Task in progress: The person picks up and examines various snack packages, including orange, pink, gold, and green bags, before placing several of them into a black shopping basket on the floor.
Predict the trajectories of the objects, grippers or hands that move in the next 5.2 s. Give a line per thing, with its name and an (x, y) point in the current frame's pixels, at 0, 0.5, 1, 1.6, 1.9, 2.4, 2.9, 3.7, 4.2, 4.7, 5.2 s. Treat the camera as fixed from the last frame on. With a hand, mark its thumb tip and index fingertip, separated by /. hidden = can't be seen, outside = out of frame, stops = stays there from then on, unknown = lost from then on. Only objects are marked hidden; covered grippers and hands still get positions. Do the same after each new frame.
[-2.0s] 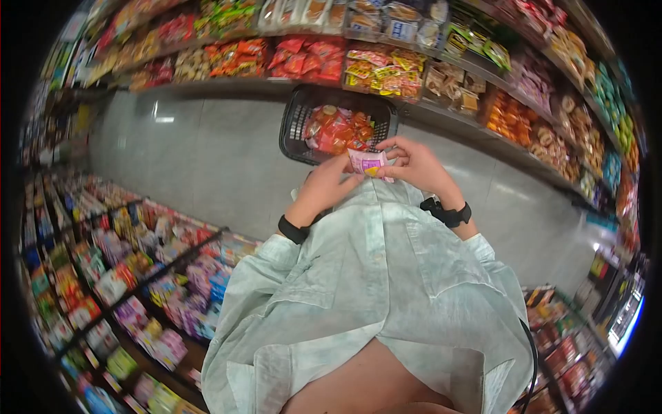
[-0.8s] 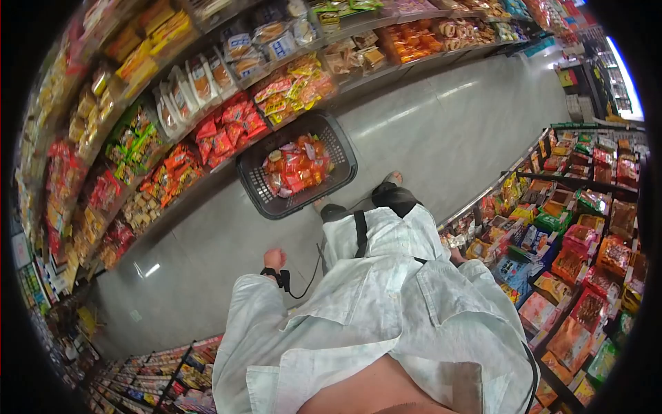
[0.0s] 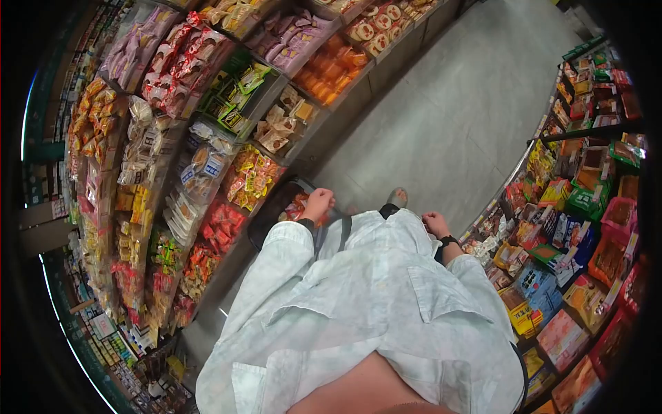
orange snack packet: hidden hidden hidden (343, 50) (381, 49) (421, 96) (422, 143) (339, 304) (272, 280) hidden hidden
left hand: (330, 192)/(332, 194) (326, 126)/(328, 127) (323, 99)/(316, 95) (330, 53)/(329, 49) (368, 55)/(359, 48) (429, 101)/(407, 89) (437, 159)/(415, 136) (342, 312)/(330, 305) (296, 292)/(278, 288) (273, 273)/(268, 266) (267, 275)/(263, 271)
right hand: (421, 215)/(421, 216) (448, 209)/(447, 213) (450, 135)/(449, 137) (385, 38)/(383, 33) (379, 50)/(371, 49) (412, 85)/(410, 102) (402, 126)/(410, 148) (326, 310)/(347, 298) (265, 273)/(260, 256) (276, 237)/(279, 230) (267, 200)/(271, 199)

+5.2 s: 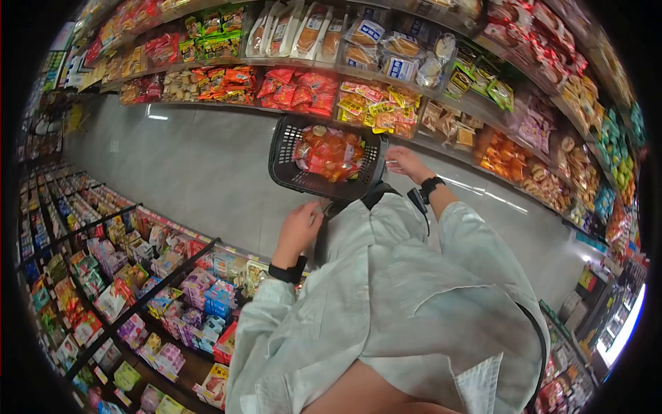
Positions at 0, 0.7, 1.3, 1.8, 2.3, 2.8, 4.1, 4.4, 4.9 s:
yellow lotus root snack packet: hidden (383, 133) (332, 189) (295, 193) hidden hidden hidden hidden hidden
yellow lotus root snack packet: hidden hidden hidden hidden hidden hidden (408, 142) (440, 146) (435, 193)
left hand: (321, 216)/(317, 204) (339, 193)/(333, 176) (323, 197)/(334, 173) (290, 211)/(292, 179) (354, 211)/(361, 194) (412, 219)/(415, 208) (425, 119)/(426, 121) (468, 155)/(466, 151) (469, 228)/(467, 216)
right hand: (387, 154)/(386, 155) (381, 135)/(389, 138) (351, 200)/(352, 195) (296, 237)/(302, 222) (376, 263)/(382, 254) (449, 282)/(451, 276) (467, 155)/(467, 150) (478, 151)/(478, 142) (481, 229)/(480, 222)

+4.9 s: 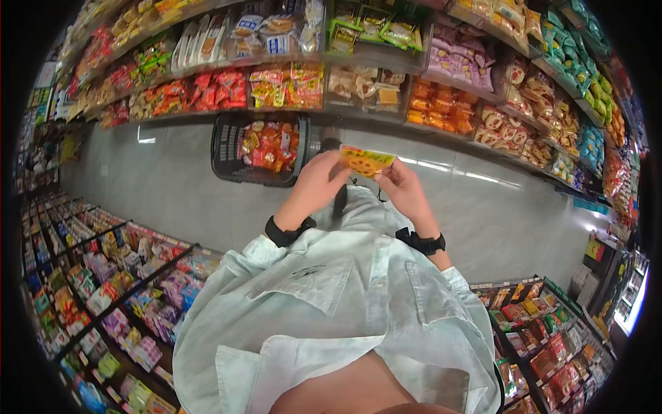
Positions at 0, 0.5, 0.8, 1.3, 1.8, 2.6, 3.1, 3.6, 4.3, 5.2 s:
yellow lotus root snack packet: (366, 161) (351, 198) (321, 190) (270, 163) (270, 163) hidden hidden hidden hidden hidden
yellow lotus root snack packet: hidden hidden hidden hidden hidden hidden hidden hidden (353, 101) (364, 197)
left hand: (348, 171)/(344, 159) (340, 256)/(327, 247) (275, 254)/(272, 234) (224, 255)/(225, 240) (251, 270)/(253, 258) (352, 245)/(360, 215) (327, 101)/(328, 100) (304, 83)/(298, 82) (340, 99)/(344, 99) (353, 196)/(345, 190)
right hand: (377, 174)/(376, 167) (332, 231)/(324, 224) (289, 229)/(287, 212) (245, 255)/(244, 244) (259, 261)/(258, 253) (351, 232)/(351, 216) (374, 162)/(379, 152) (368, 146)/(374, 142) (374, 107)/(381, 97) (366, 178)/(368, 188)

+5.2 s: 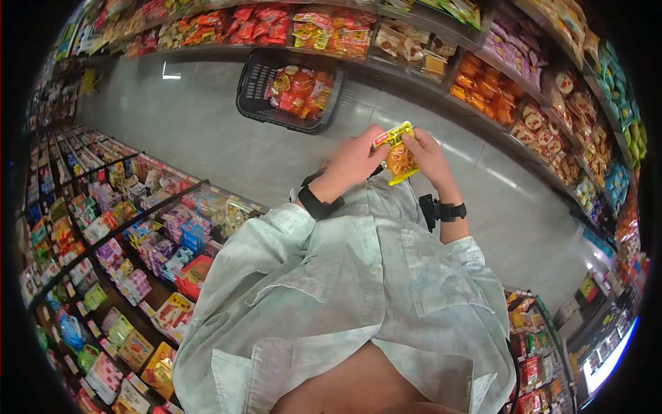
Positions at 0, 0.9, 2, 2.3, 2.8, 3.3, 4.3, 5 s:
yellow lotus root snack packet: (398, 153) (235, 150) hidden hidden hidden hidden hidden hidden
red-orange snack packet: hidden hidden hidden hidden hidden (251, 46) (232, 96) hidden
left hand: (388, 148)/(380, 141) (231, 147)/(244, 147) (211, 103)/(218, 105) (215, 95)/(221, 95) (228, 98)/(230, 98) (244, 61)/(239, 35) (215, 119)/(224, 102) (389, 228)/(398, 217)
right hand: (404, 134)/(404, 145) (235, 169)/(237, 145) (268, 114)/(274, 110) (291, 62)/(293, 62) (321, 23)/(324, 28) (259, 46)/(262, 49) (220, 122)/(238, 100) (415, 255)/(413, 246)

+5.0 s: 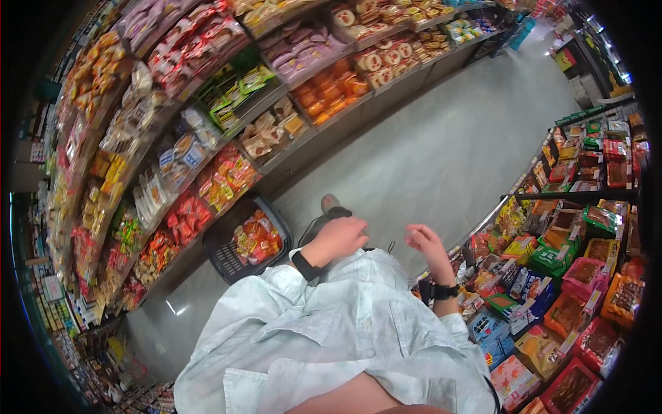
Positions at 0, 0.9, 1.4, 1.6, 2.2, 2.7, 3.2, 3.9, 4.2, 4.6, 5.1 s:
pink snack packet: hidden hidden hidden hidden (323, 46) (343, 97) (354, 202) (265, 275) (206, 289) hidden hidden
left hand: (365, 239)/(364, 227) (324, 106)/(320, 103) (324, 75)/(316, 79) (334, 73)/(326, 77) (322, 68)/(309, 59) (348, 114)/(341, 89) (345, 212)/(342, 194) (266, 286)/(248, 270) (213, 303)/(202, 289) (256, 306)/(253, 295) (312, 251)/(310, 241)
right hand: (412, 232)/(406, 228) (376, 96)/(373, 97) (314, 31)/(314, 33) (305, 36)/(307, 38) (334, 42)/(334, 42) (359, 89)/(357, 86) (368, 206)/(366, 190) (269, 280)/(267, 276) (232, 288)/(233, 279) (245, 283)/(244, 281) (311, 231)/(306, 229)

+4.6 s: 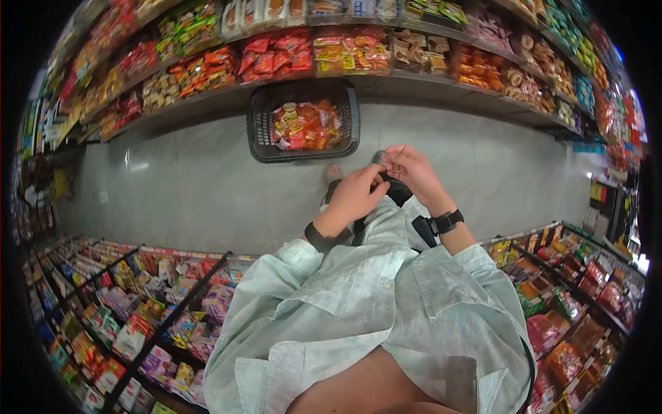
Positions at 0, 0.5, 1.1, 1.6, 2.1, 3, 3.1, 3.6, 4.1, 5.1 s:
pink snack packet: hidden hidden hidden hidden (519, 37) (537, 139) (534, 144) (503, 156) (407, 213) hidden
left hand: (386, 188)/(382, 173) (468, 169)/(467, 161) (512, 146)/(514, 147) (489, 27)/(491, 31) (510, 33)/(512, 37) (537, 136)/(531, 134) (535, 149)/(535, 137) (508, 156)/(495, 140) (414, 225)/(400, 209) (315, 135)/(307, 128)
right hand: (393, 155)/(387, 153) (480, 155)/(473, 150) (523, 164)/(519, 161) (545, 129)/(542, 127) (544, 99)/(542, 98) (540, 135)/(535, 132) (536, 148)/(533, 136) (506, 164)/(494, 150) (419, 216)/(407, 198) (337, 92)/(333, 92)

